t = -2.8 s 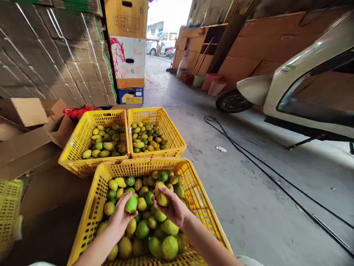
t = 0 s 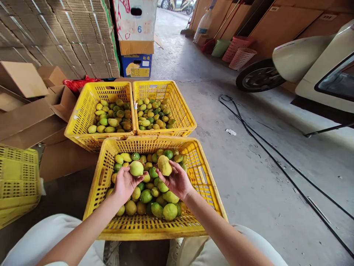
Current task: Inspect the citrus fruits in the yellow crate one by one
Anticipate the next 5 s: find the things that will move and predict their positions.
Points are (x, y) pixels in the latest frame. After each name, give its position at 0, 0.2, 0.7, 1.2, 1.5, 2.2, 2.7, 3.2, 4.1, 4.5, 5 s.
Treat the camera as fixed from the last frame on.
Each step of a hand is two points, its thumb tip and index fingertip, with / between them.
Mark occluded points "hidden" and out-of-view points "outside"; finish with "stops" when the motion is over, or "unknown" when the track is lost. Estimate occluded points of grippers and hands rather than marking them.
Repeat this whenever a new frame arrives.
small light-green citrus fruit: (136, 168) (143, 173) (141, 175) (140, 174) (142, 176) (139, 172) (137, 172) (140, 172) (136, 179) (135, 181) (137, 183)
yellow citrus fruit: (164, 166) (164, 167) (165, 169) (161, 170) (166, 173) (165, 171) (164, 171) (163, 166) (164, 176) (157, 177) (159, 178)
left hand: (133, 167)/(138, 159) (142, 168)/(141, 167) (138, 169)/(143, 165) (137, 169)/(142, 164) (145, 171)/(144, 167) (146, 170)/(139, 164) (142, 166)/(140, 164) (141, 165)/(143, 163) (139, 168)/(141, 166) (135, 166)/(141, 170) (140, 170)/(142, 173)
right hand: (167, 161)/(162, 159) (163, 167)/(164, 157) (163, 166)/(163, 161) (164, 165)/(162, 163) (164, 163)/(162, 164) (164, 165)/(162, 162) (162, 165)/(160, 163) (167, 162)/(163, 159) (160, 171)/(160, 166) (159, 171)/(159, 168) (162, 171)/(157, 169)

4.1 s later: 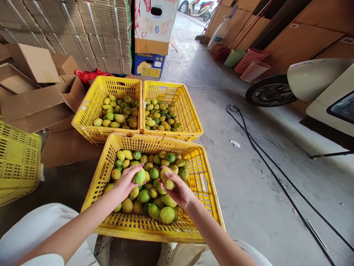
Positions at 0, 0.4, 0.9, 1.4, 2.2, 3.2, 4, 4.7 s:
yellow citrus fruit: (167, 178) (160, 178) (162, 179) (165, 178) (164, 177) (163, 172) (163, 179) (162, 176)
left hand: (142, 166)/(144, 164) (138, 164)/(144, 169) (144, 169)/(145, 172) (143, 170)/(143, 174) (142, 167)/(146, 173) (150, 173)/(145, 171) (144, 166)/(140, 167) (143, 172)/(138, 172)

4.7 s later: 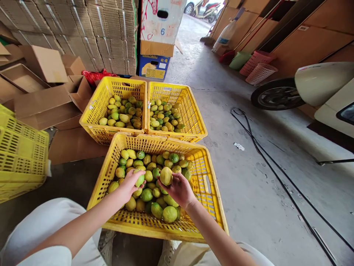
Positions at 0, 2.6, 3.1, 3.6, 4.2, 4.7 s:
right hand: (171, 174)/(168, 170) (157, 191)/(156, 197) (166, 193)/(164, 194) (163, 197)/(157, 183) (170, 201)/(168, 194) (154, 212)/(152, 203)

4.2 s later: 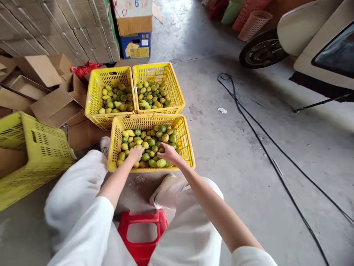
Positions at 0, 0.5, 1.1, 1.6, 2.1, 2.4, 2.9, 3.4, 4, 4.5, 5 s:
large pale yellow-green citrus fruit: hidden hidden (131, 160) (135, 150) (136, 141) (140, 132) (144, 129) (138, 135) (142, 133) (139, 131) (141, 129)
green citrus fruit: hidden hidden (157, 154) (154, 151) (155, 139) (151, 134) (160, 132) (156, 135) (160, 134) (161, 130) (159, 129)
left hand: (142, 157)/(145, 154) (136, 160)/(135, 155) (134, 163)/(131, 159) (138, 150)/(134, 145) (140, 131)/(139, 133) (138, 126)/(141, 125) (147, 133)/(147, 123) (136, 125)/(141, 129) (144, 125)/(145, 127) (142, 123)/(144, 125) (142, 122)/(144, 124)
right hand: (157, 154)/(156, 151) (149, 162)/(147, 159) (156, 160)/(156, 154) (150, 154)/(151, 149) (146, 138)/(152, 137) (151, 133)/(151, 129) (161, 128)/(160, 127) (152, 129)/(155, 131) (156, 128)/(158, 130) (158, 126)/(158, 126) (162, 125)/(160, 122)

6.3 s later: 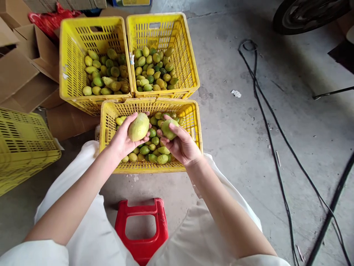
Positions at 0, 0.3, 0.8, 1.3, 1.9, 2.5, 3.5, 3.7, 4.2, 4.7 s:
large pale yellow-green citrus fruit: (139, 127) (141, 129) (141, 131) (137, 127) (141, 127) (142, 125) (144, 135) (142, 136) (142, 128) (147, 129)
green citrus fruit: (169, 129) (169, 129) (172, 136) (170, 129) (172, 131) (169, 127) (171, 137) (169, 129) (178, 136) (178, 136)
left hand: (138, 113)/(147, 115) (138, 118)/(146, 117) (146, 121)/(148, 120) (135, 113)/(142, 117) (140, 114)/(144, 114) (136, 113)/(145, 116) (149, 124)/(150, 124) (142, 117)/(151, 126) (146, 119)/(150, 121) (148, 117)/(150, 120)
right hand: (169, 124)/(168, 118) (173, 119)/(169, 120) (170, 120)/(169, 125) (169, 123)/(169, 121) (171, 121)/(171, 120) (172, 121)/(171, 117) (169, 121)/(168, 127) (175, 121)/(168, 118) (177, 119)/(174, 125) (174, 120)/(175, 126)

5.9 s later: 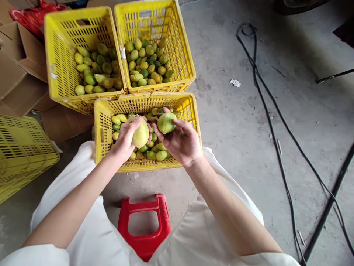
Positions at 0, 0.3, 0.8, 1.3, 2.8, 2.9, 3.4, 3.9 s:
green citrus fruit: (166, 123) (173, 129) (173, 131) (165, 131) (172, 130) (173, 130) (169, 126) (167, 126)
left hand: (142, 116)/(146, 121) (138, 113)/(145, 120) (129, 110)/(141, 118) (136, 114)/(144, 117) (134, 114)/(144, 121) (131, 115)/(144, 120) (142, 120)/(143, 122) (147, 127)/(148, 124)
right hand: (172, 117)/(168, 110) (173, 113)/(170, 118) (170, 118)/(168, 118) (161, 127)/(163, 118) (168, 114)/(169, 119) (170, 111)/(167, 120) (163, 119)/(166, 117) (171, 118)/(166, 114)

